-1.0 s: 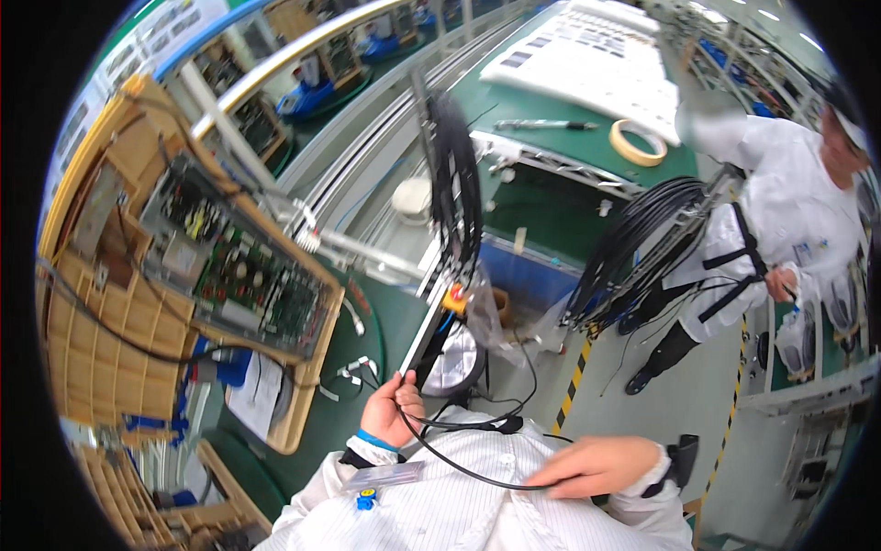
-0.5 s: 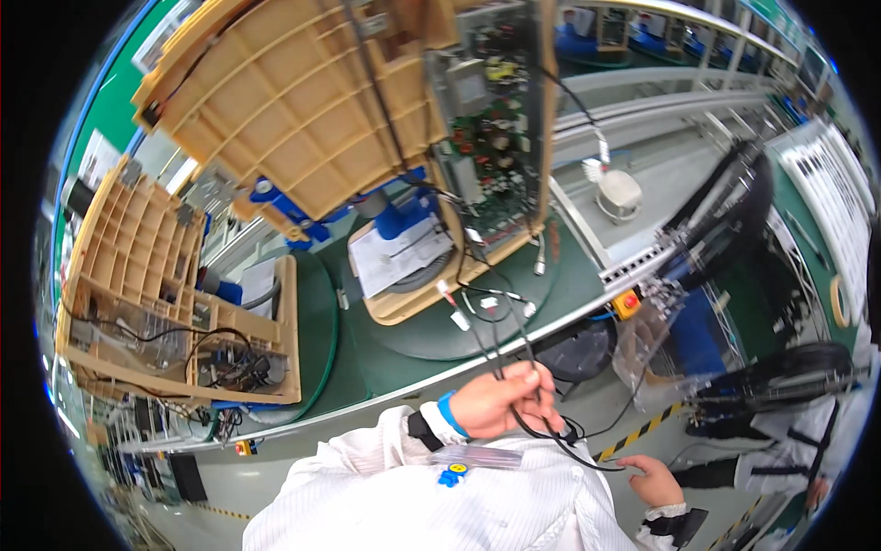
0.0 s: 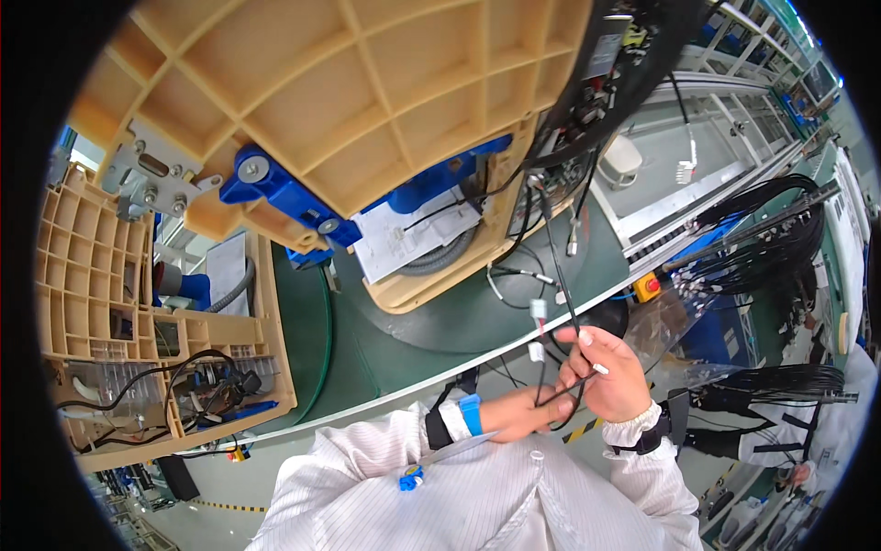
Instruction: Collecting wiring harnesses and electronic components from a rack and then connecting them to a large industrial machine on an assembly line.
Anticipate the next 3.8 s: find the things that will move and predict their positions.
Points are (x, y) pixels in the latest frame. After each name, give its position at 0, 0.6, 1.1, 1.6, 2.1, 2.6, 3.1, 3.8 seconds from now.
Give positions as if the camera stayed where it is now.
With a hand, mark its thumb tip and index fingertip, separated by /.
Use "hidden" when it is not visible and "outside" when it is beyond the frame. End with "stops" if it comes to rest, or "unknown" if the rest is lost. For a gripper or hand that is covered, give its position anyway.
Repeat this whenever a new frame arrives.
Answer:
black wiring harness with white connectors: (567, 388) (494, 401) (493, 464) (424, 449) (514, 448) (579, 489) (555, 496) (546, 486)
left hand: (567, 404)/(571, 415) (487, 385)/(511, 380) (394, 472)/(432, 485) (299, 479)/(308, 477) (350, 420)/(372, 433) (437, 430)/(445, 408) (608, 490)/(637, 454) (556, 481)/(586, 455)
right hand: (587, 339)/(560, 333) (510, 413)/(500, 415) (533, 389)/(522, 398) (541, 391)/(532, 395) (646, 440)/(632, 437) (565, 499)/(550, 504) (532, 497)/(517, 488) (533, 481)/(526, 459)

